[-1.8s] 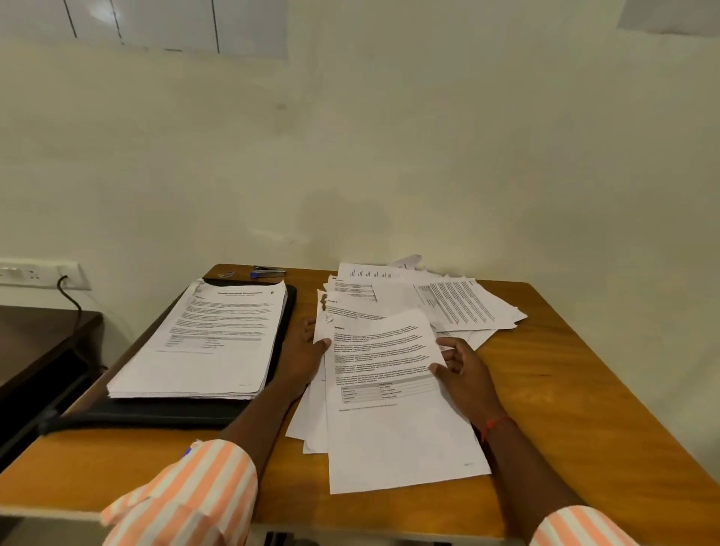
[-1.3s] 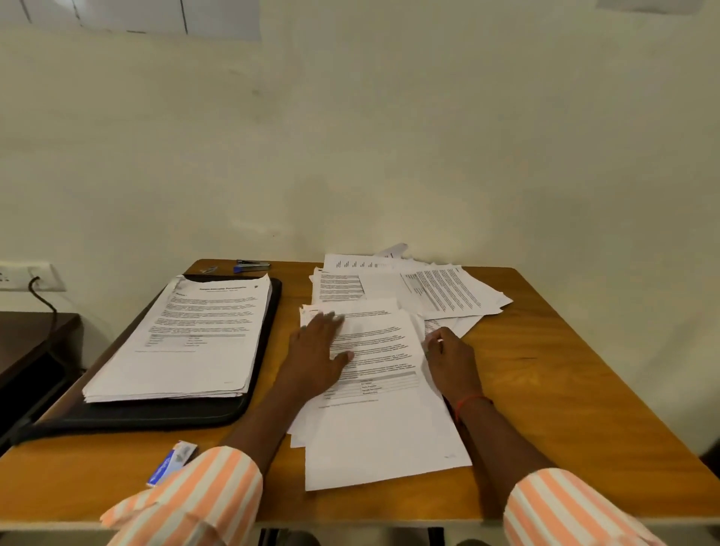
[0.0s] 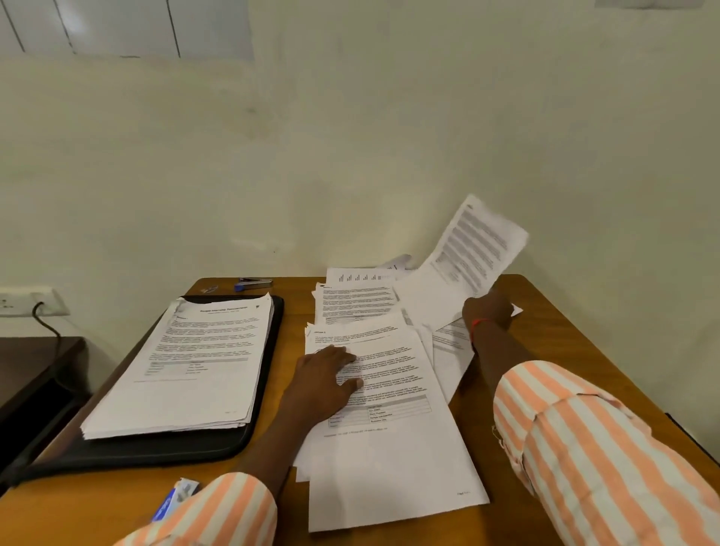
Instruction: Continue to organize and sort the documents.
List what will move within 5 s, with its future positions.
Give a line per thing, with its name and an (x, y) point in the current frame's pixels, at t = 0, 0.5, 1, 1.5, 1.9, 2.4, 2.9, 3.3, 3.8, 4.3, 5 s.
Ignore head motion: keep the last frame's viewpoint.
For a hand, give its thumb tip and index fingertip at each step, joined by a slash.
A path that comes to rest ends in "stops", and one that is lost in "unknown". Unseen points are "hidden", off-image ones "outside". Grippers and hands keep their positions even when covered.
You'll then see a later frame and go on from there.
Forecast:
printed sheet with blank back: (461, 265) (349, 303) (357, 383) (362, 385) (348, 373) (327, 374) (329, 340) (331, 312) (380, 310) (379, 342) (379, 373)
titled sheet with torn top: hidden hidden (424, 327) (438, 295) (440, 368) (401, 380) (372, 418) (387, 383) (402, 422) (418, 430) (457, 341)
left hand: (361, 377)/(355, 352) (310, 333)/(325, 329) (319, 355)/(313, 332) (321, 354)/(325, 337) (319, 344)/(326, 337) (328, 347)/(333, 343) (327, 342)/(336, 351) (318, 303)/(315, 268) (321, 331)/(340, 332) (309, 354)/(316, 337) (329, 348)/(329, 338)
right hand: (479, 305)/(481, 296) (412, 323)/(396, 308) (433, 376)/(411, 357) (472, 248)/(470, 246) (465, 331)/(457, 335) (458, 331)/(461, 322) (412, 350)/(410, 343) (452, 344)/(451, 332) (464, 344)/(464, 333) (459, 343)/(459, 335) (496, 334)/(498, 329)

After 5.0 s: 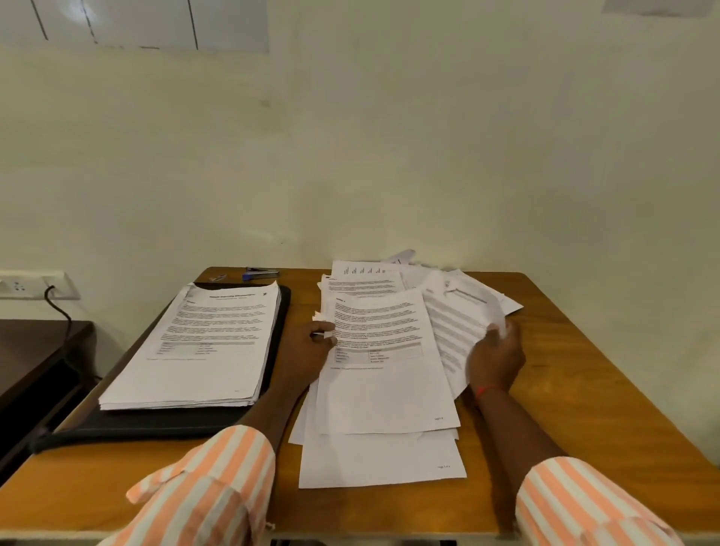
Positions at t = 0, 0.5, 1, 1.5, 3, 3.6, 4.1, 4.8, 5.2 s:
printed sheet with blank back: (382, 360) (375, 372) hidden hidden (397, 413) hidden hidden hidden hidden
titled sheet with torn top: (459, 332) (476, 248) (371, 384) (372, 390) (333, 355) (367, 373) (370, 375) (375, 374) (378, 380)
printed section sheet: (360, 287) (360, 287) (360, 287) (356, 284) (429, 291) (435, 382) (421, 369) hidden hidden
left hand: (335, 336)/(335, 326) (326, 348)/(336, 335) (329, 328)/(320, 318) (332, 335)/(324, 317) (308, 322)/(300, 307) (319, 322)/(310, 315) (316, 320)/(311, 323) (316, 318)/(322, 324) (320, 322)/(324, 328)
right hand: (496, 326)/(498, 322) (556, 235)/(550, 231) (401, 304)/(405, 323) (389, 301)/(406, 301) (484, 287)/(480, 291) (418, 350)/(409, 342) (409, 353)/(393, 339) (406, 344)/(398, 337) (423, 309)/(421, 321)

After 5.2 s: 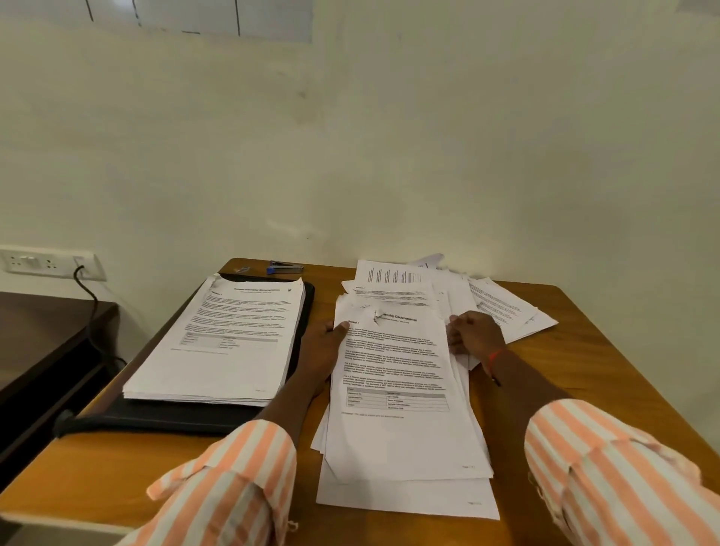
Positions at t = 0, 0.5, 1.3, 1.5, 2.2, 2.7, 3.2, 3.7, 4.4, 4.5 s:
titled sheet with torn top: (403, 388) (404, 393) (399, 391) (399, 393) (396, 390) (392, 382) (388, 384) (390, 383) (400, 402) (400, 400)
printed section sheet: (394, 293) (390, 297) (389, 295) (390, 295) (400, 274) (451, 233) (482, 245) (517, 412) (498, 486) (498, 486)
right hand: (453, 318)/(450, 330) (420, 308)/(436, 307) (418, 318)/(436, 312) (419, 312)/(436, 308) (438, 293)/(438, 294) (495, 242)/(494, 242) (528, 244)/(526, 247) (481, 348)/(494, 353) (456, 320)/(462, 326) (445, 312)/(455, 322)

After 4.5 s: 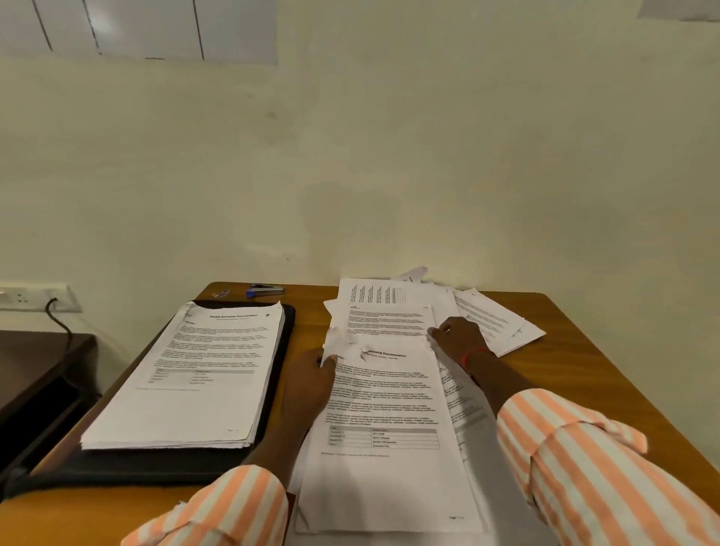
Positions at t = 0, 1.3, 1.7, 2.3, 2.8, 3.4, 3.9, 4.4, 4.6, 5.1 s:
titled sheet with torn top: (385, 428) (342, 456) (362, 430) (377, 457) (373, 459) (343, 415) (342, 416) (340, 416) (338, 415) (342, 426)
printed section sheet: (389, 321) (406, 394) (416, 408) (379, 360) (379, 362) (430, 424) (432, 391) stops
printed text sheet: (396, 295) (396, 295) (396, 295) (396, 295) (396, 295) (396, 295) (402, 308) (417, 285) (415, 261) (380, 344)
left hand: (333, 354)/(338, 359) (316, 346)/(324, 348) (318, 347)/(322, 356) (319, 346)/(323, 352) (317, 345)/(319, 350) (317, 346)/(321, 348) (316, 347)/(321, 354) (319, 347)/(323, 353) (319, 346)/(323, 352) (319, 347)/(318, 338)
right hand: (430, 329)/(441, 339) (355, 425)/(355, 420) (378, 360)/(376, 355) (471, 290)/(464, 291) (470, 300)/(464, 297) (464, 359)/(483, 347) (467, 328)/(479, 345) (476, 306)/(472, 305) (462, 281)/(459, 280) (444, 362)/(446, 362)

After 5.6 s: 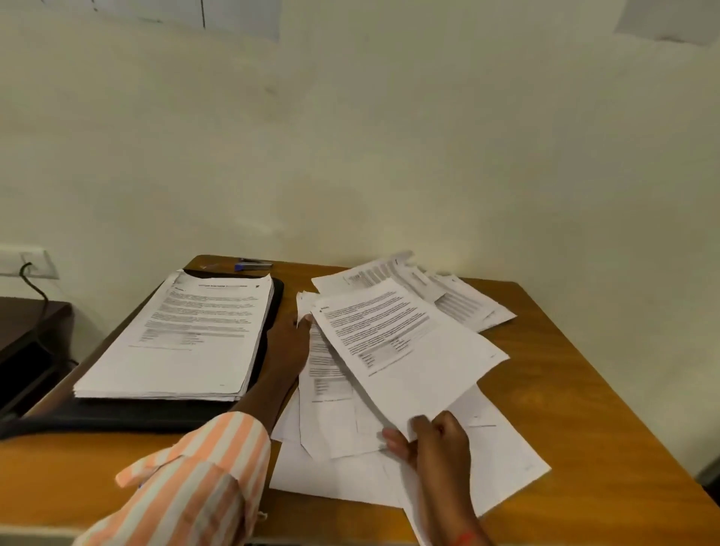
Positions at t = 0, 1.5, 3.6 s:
titled sheet with torn top: (328, 388) (325, 411) (311, 390)
printed text sheet: (405, 351) (409, 464) (409, 464)
titled report sheet: (421, 281) (422, 287) (388, 371)
right hand: (412, 422)/(413, 429) (433, 296)/(444, 300) (466, 310)/(473, 309)

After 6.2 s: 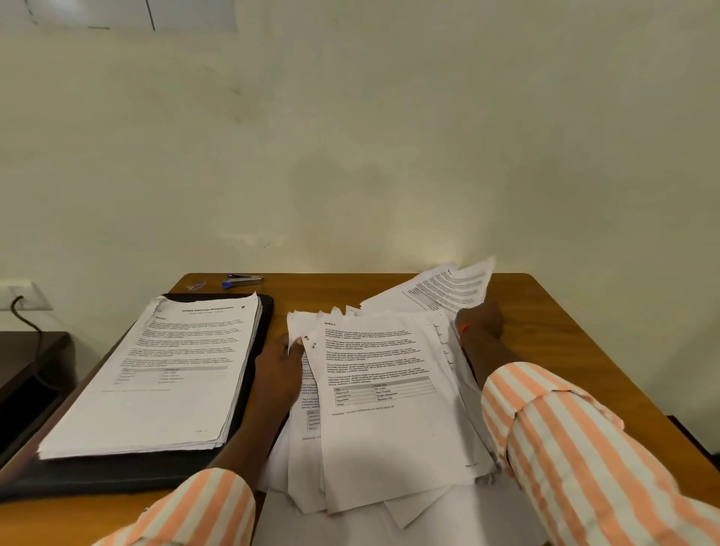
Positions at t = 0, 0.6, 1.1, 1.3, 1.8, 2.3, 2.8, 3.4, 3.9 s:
titled sheet with torn top: (306, 422) (305, 413) (308, 412) (310, 415) (308, 414) (308, 417) (307, 416) (317, 278) (335, 242)
small bunch of printed sheets: (439, 290) (473, 185) (396, 346) (414, 334) (426, 330) (436, 337) (417, 361) (388, 348) (390, 387)
left hand: (302, 339)/(307, 340) (299, 338)/(304, 340) (296, 338)/(299, 339) (299, 338)/(303, 340) (299, 337)/(304, 339) (298, 338)/(304, 345) (297, 339)/(298, 341) (276, 244)/(277, 256) (243, 186)/(258, 175)
right hand: (468, 314)/(480, 309) (517, 203)/(516, 212) (441, 343)/(440, 330) (458, 341)/(455, 328) (466, 340)/(465, 329) (482, 348)/(481, 335) (466, 349)/(479, 335) (413, 388)/(419, 360) (474, 303)/(443, 316)

